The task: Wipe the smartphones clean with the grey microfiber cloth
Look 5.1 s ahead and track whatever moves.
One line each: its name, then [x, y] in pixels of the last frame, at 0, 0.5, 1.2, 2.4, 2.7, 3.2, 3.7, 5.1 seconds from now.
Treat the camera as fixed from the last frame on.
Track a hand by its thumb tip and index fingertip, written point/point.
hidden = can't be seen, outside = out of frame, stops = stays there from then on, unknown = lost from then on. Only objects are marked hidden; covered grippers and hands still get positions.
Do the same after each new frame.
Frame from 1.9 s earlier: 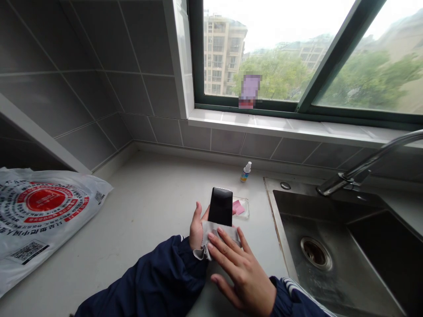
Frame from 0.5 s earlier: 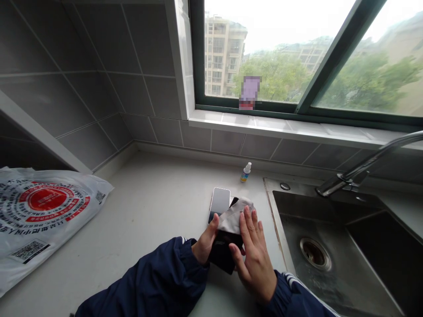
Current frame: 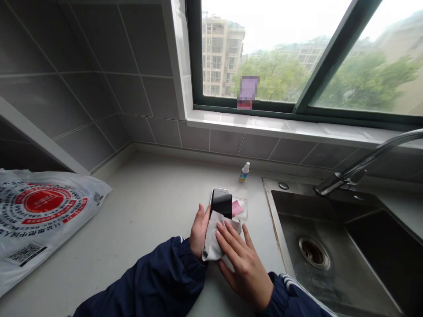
white smartphone: [219, 222] [220, 216] [232, 206] [216, 217] [216, 218] [213, 215] stops
grey microfiber cloth: [217, 234] [226, 233] [246, 238] [256, 221] [224, 231] [216, 234] stops
left hand: [206, 202]/[225, 197] [200, 202]/[222, 196] [220, 211]/[222, 203] [200, 203]/[231, 216] [203, 205]/[229, 205] [199, 203]/[228, 213] [199, 204]/[228, 213] [195, 204]/[227, 215]
right hand: [226, 256]/[216, 234] [241, 245]/[230, 226] [252, 220]/[245, 214] [263, 219]/[253, 212] [227, 251]/[220, 227] [212, 273]/[209, 238] [214, 275]/[205, 244] [216, 273]/[209, 243]

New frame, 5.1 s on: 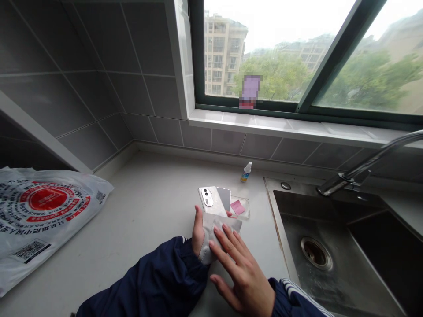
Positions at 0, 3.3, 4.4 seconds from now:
white smartphone: [213, 214] [232, 246] [230, 242]
grey microfiber cloth: [218, 234] [237, 223] [239, 210]
left hand: [197, 204]/[229, 214] [230, 234]/[251, 234] [217, 216]/[251, 230]
right hand: [218, 273]/[211, 243] [236, 246]/[234, 220] [252, 237]/[254, 213]

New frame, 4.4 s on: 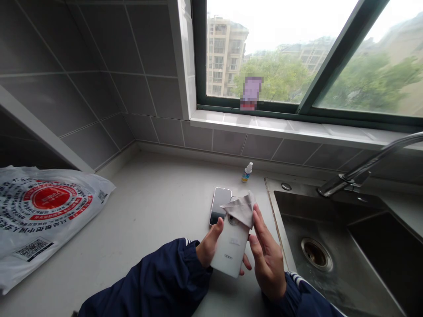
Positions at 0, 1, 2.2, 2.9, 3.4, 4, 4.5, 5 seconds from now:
white smartphone: [232, 241] [222, 221] [219, 217] [227, 229] [229, 231] [234, 246] [229, 237] [234, 248]
grey microfiber cloth: [241, 210] [225, 220] [220, 239] [220, 226] [229, 218] [239, 212] [230, 218] [241, 214]
left hand: [219, 216]/[252, 230] [209, 204]/[236, 207] [199, 200]/[232, 210] [212, 211]/[239, 212] [216, 214]/[241, 216] [227, 221]/[247, 213] [219, 216]/[243, 215] [228, 225]/[247, 218]
right hand: [254, 237]/[255, 212] [235, 248]/[231, 225] [230, 264]/[218, 249] [226, 259]/[228, 225] [225, 257]/[227, 225] [238, 238]/[246, 211] [228, 255]/[229, 224] [237, 240]/[243, 214]

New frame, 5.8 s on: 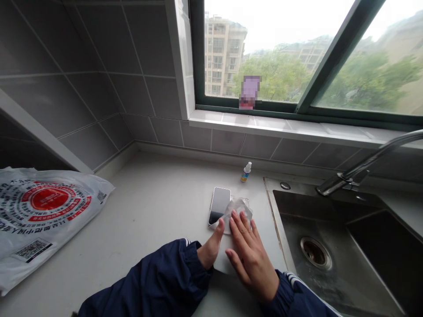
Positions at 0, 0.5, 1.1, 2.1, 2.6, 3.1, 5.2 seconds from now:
white smartphone: [229, 240] [233, 250] [227, 237] [231, 244] [232, 247] [232, 246] [227, 237]
grey microfiber cloth: [237, 215] [240, 219] [228, 220] [236, 212] [237, 212] [238, 214] [229, 216]
left hand: [221, 218]/[243, 216] [227, 226]/[243, 217] [218, 215]/[241, 218] unknown
right hand: [229, 249]/[231, 220] [234, 242]/[238, 215] [224, 256]/[224, 225] [236, 239]/[241, 214] [239, 236]/[245, 211] [241, 235]/[245, 212] [226, 253]/[226, 223]

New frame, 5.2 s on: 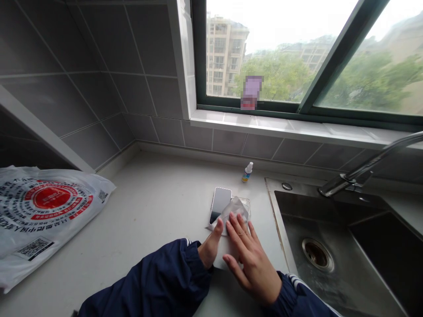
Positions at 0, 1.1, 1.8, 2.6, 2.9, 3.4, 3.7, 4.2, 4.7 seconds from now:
white smartphone: [228, 238] hidden [221, 218] [227, 231] [223, 226] [221, 220] [221, 217] [219, 217] [229, 239]
grey microfiber cloth: [231, 217] [236, 217] [220, 233] [224, 227] [222, 228] [221, 231] [216, 236] [218, 235] [236, 217]
right hand: [227, 253]/[228, 223] [229, 251]/[230, 222] [221, 278]/[211, 248] [225, 258]/[221, 229] [225, 261]/[219, 233] [225, 265]/[217, 236] [221, 278]/[211, 246] [222, 274]/[212, 245] [226, 255]/[229, 224]

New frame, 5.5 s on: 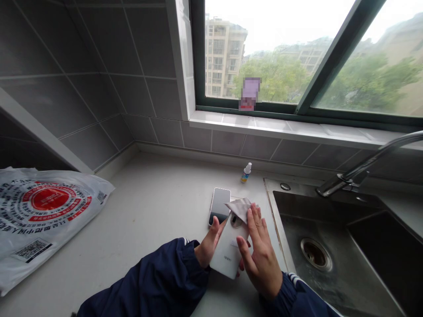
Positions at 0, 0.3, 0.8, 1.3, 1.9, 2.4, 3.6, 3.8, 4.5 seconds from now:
white smartphone: [231, 243] [229, 244] [224, 225] [222, 220] [236, 210] [223, 213] [222, 226] [221, 225] [232, 251]
grey microfiber cloth: [241, 210] [237, 212] [222, 230] [223, 236] [251, 239] [231, 259] [225, 225] [223, 225] [242, 217]
left hand: [217, 215]/[244, 214] [215, 209]/[242, 212] [209, 202]/[232, 205] [206, 200]/[234, 202] [218, 207]/[224, 201] [206, 203]/[228, 198] [213, 206]/[237, 209] [211, 204]/[234, 205] [224, 219]/[249, 220]
right hand: [242, 236]/[249, 211] [242, 238]/[243, 214] [234, 257]/[226, 235] [236, 251]/[226, 237] [249, 232]/[246, 223] [236, 232]/[227, 235] [223, 259]/[220, 230] [219, 267]/[218, 233] [227, 250]/[230, 219]

